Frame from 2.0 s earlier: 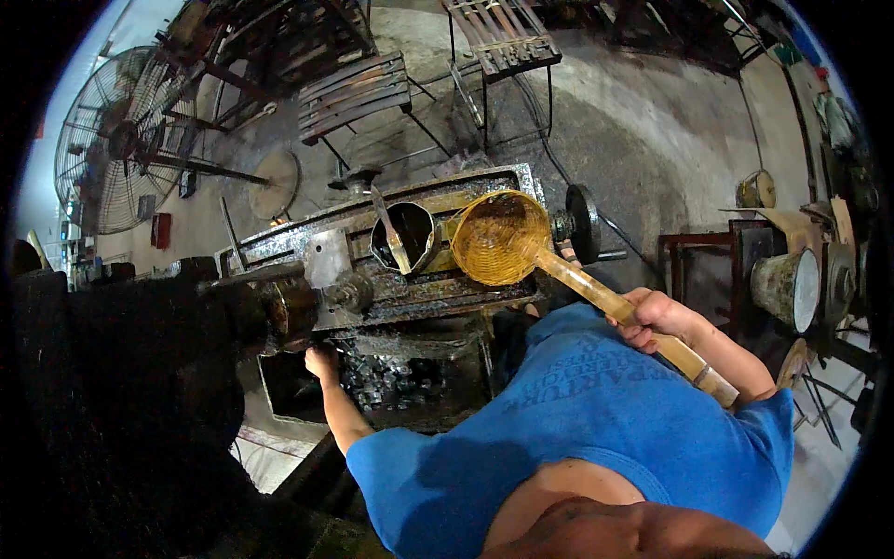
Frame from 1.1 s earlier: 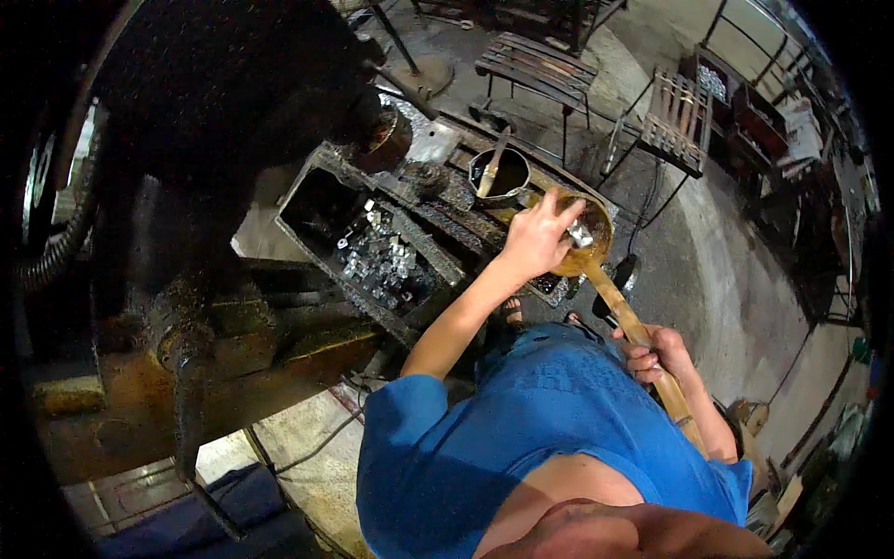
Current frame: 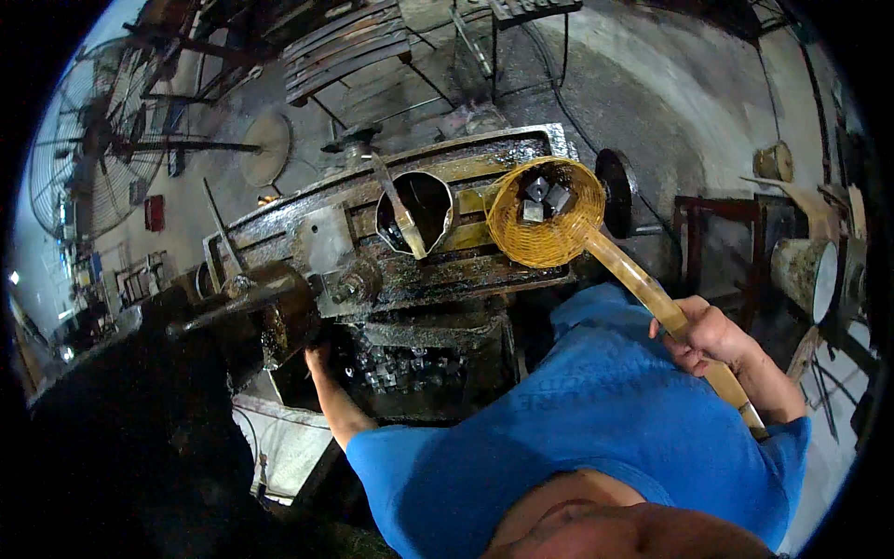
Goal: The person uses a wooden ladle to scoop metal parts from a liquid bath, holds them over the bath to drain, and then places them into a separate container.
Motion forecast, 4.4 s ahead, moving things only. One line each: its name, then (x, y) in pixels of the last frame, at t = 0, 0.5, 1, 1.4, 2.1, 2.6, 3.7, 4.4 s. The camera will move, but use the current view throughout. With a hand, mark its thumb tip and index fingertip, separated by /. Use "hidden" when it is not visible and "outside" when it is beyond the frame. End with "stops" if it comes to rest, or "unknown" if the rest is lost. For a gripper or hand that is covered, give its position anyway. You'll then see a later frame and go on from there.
woven ladle with wooden handle: (592, 242) (591, 247) (589, 246) (588, 246) (593, 243) (604, 231) (599, 224) (595, 227)
handful of square metal parts: hidden hidden hidden hidden hidden (351, 378) (550, 206) (556, 210)
left hand: (333, 331)/(318, 332) (334, 336)/(319, 340) (333, 338)/(320, 345) (334, 337)/(323, 345) (308, 341)/(302, 347) (352, 372)/(338, 376) (338, 329)/(321, 328) (335, 325)/(324, 323)
right hand: (686, 349)/(660, 338) (687, 354)/(657, 343) (691, 349)/(657, 341) (688, 353)/(658, 344) (696, 341)/(669, 339) (710, 289)/(672, 288) (723, 280)/(684, 279) (712, 294)/(683, 303)

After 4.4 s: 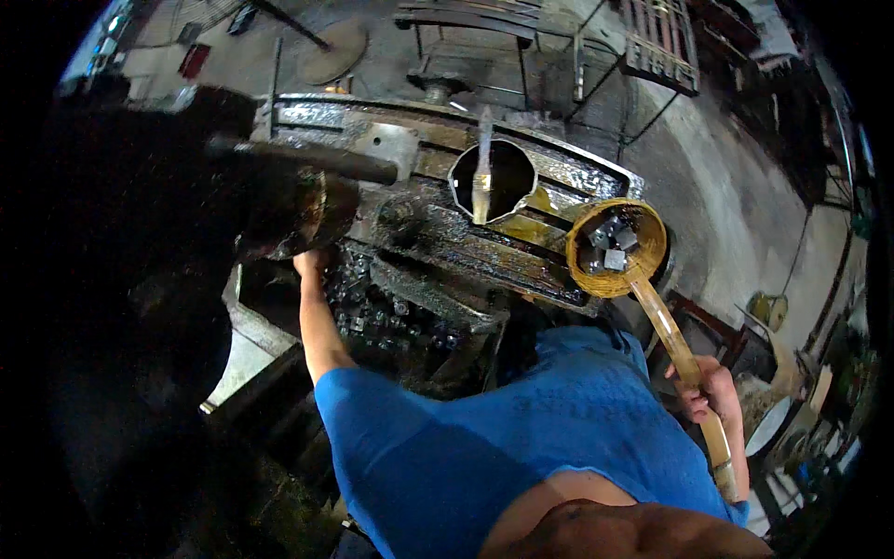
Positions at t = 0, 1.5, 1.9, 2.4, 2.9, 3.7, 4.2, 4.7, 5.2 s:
woven ladle with wooden handle: (636, 278) (645, 278) (645, 277) (641, 278) (639, 281) (638, 283) (642, 285) (645, 280) (654, 286)
handful of square metal parts: hidden hidden hidden hidden hidden hidden hidden (301, 279) (564, 267)
left hand: (324, 241)/(313, 233) (545, 275)/(546, 235) (410, 248)/(399, 229) (324, 272)/(302, 259) (333, 269)/(313, 257) (329, 262)/(314, 261) (322, 260)/(305, 262) (309, 276)/(292, 276) (570, 273)/(567, 242)
right hand: (702, 379)/(673, 376) (704, 359)/(678, 354) (709, 355)/(684, 351) (708, 370)/(679, 364) (702, 374)/(674, 367) (695, 376)/(668, 371) (693, 382)/(668, 373) (696, 363)/(670, 357) (697, 345)/(673, 347)

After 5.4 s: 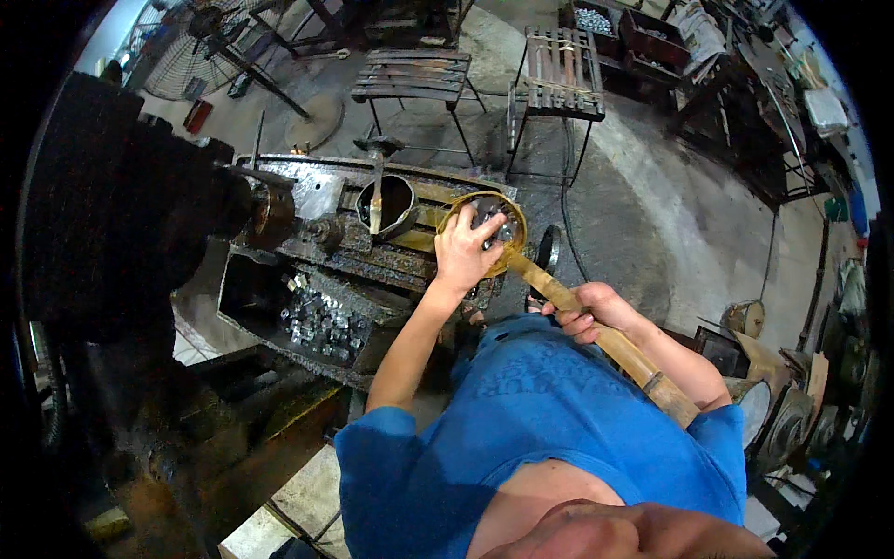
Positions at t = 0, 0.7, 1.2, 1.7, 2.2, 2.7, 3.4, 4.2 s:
left hand: (499, 244)/(504, 219) (290, 286)/(282, 278) (296, 292)/(281, 275) (299, 290)/(294, 283) (296, 292)/(285, 284) (286, 289)/(281, 285) (388, 287)/(368, 271) (326, 271)/(322, 267)
right hand: (575, 303)/(549, 309) (582, 299)/(557, 309) (587, 297)/(562, 312) (583, 327)/(551, 325) (577, 334)/(546, 329) (576, 333)/(545, 328) (576, 306)/(548, 314) (583, 293)/(558, 305)

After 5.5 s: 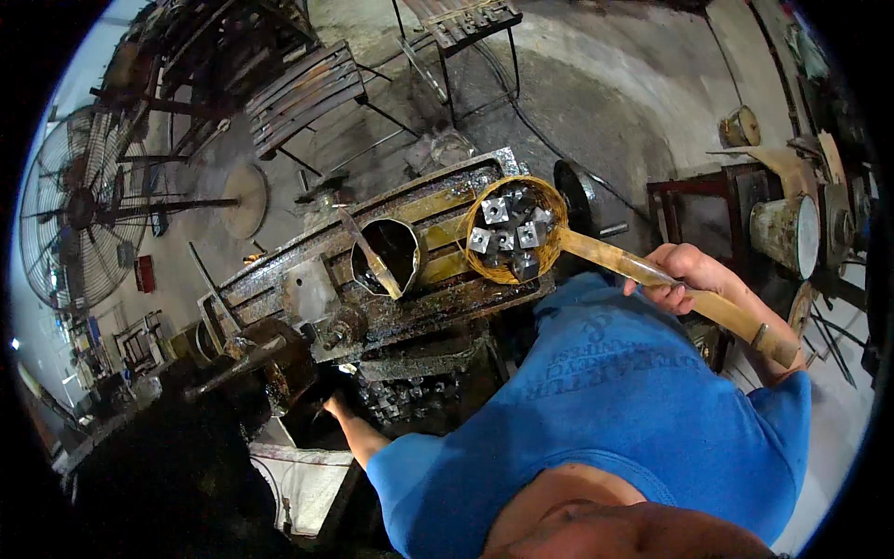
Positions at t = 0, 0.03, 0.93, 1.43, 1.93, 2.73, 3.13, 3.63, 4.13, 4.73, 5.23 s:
woven ladle with wooden handle: (566, 239) (565, 240) (570, 244) (577, 246) (592, 250) (589, 254) (598, 265) (584, 265) (577, 261) stops
handful of square metal parts: hidden hidden (325, 410) (494, 289) (505, 221) hidden hidden hidden hidden hidden hidden
left hand: (345, 377)/(329, 382) (344, 377)/(328, 382) (325, 398)/(316, 405) (509, 286)/(479, 269) (557, 234)/(532, 199) (523, 235)/(491, 215) (433, 392)/(415, 392) (410, 370)/(403, 367) (435, 371)/(427, 362) (437, 367)/(433, 360) (411, 377)/(405, 379)
right hand: (673, 282)/(633, 293) (673, 283)/(632, 293) (660, 267)/(628, 288) (644, 255)/(625, 276) (640, 251)/(616, 272) (643, 249)/(623, 269) (663, 252)/(644, 274) (678, 249)/(642, 271) (686, 250)/(645, 267) (678, 261)/(640, 273) (680, 258)/(639, 275)

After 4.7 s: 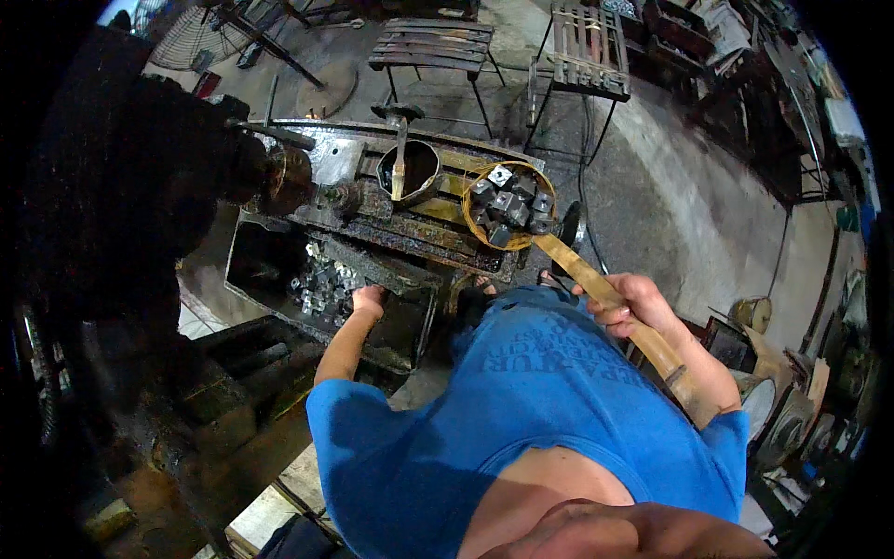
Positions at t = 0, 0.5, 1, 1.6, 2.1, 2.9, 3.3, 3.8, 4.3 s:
woven ladle with wooden handle: (545, 242) (544, 243) (548, 244) (553, 243) (557, 246) (555, 248) (554, 253) (526, 244) (532, 251)
handful of square metal parts: hidden (354, 293) (461, 222) (455, 215) (513, 228) (523, 239) (520, 237) (506, 217) (543, 224)
left hand: (376, 302)/(378, 296) (353, 290)/(347, 290) (462, 221)/(457, 202) (474, 221)/(459, 208) (537, 238)/(528, 235) (542, 296)/(544, 282) (580, 253)/(594, 234) (549, 260)/(569, 249) (532, 276)/(538, 296)
right hand: (616, 294)/(581, 290) (618, 290)/(579, 288) (619, 281)/(582, 284) (615, 278)/(583, 284) (614, 277)/(584, 285) (627, 293)/(595, 299) (619, 333)/(594, 317) (530, 343)/(521, 323) (447, 295)/(465, 278)

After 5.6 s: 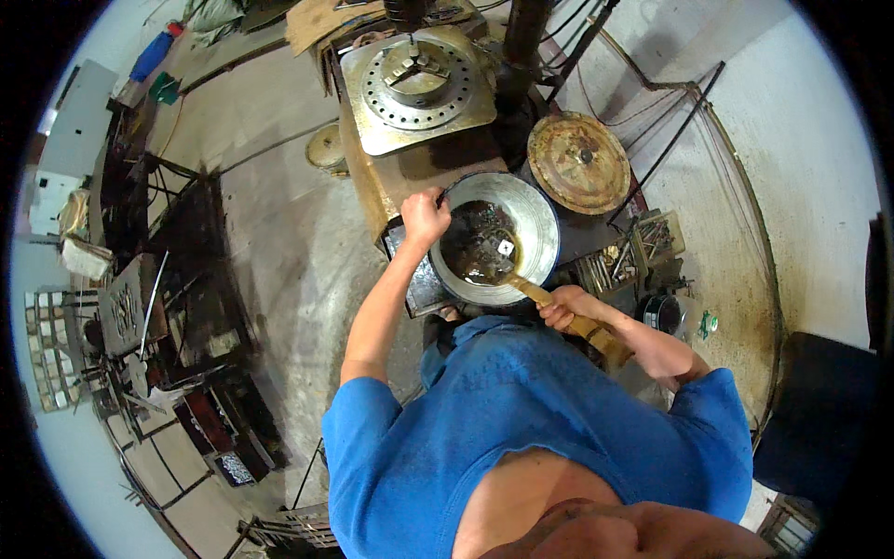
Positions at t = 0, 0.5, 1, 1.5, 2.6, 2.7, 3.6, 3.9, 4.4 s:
woven ladle with wooden handle: (514, 281) (529, 249) (497, 276) (515, 263) (517, 269) (512, 280) (520, 280) (494, 264) (519, 259)
left hand: (447, 200)/(442, 197) (446, 201)/(441, 200) (447, 197)/(443, 192) (438, 201)/(433, 200) (449, 199)/(444, 198) (454, 201)/(449, 198) (443, 206)/(437, 205) (426, 203)/(421, 201) (438, 204)/(433, 201)
right hand: (548, 303)/(540, 305) (568, 265)/(567, 277) (551, 294)/(535, 300) (542, 295)/(544, 294) (553, 302)/(544, 301) (555, 305)/(542, 304) (554, 301)/(544, 302) (529, 292)/(523, 296) (564, 274)/(556, 284)

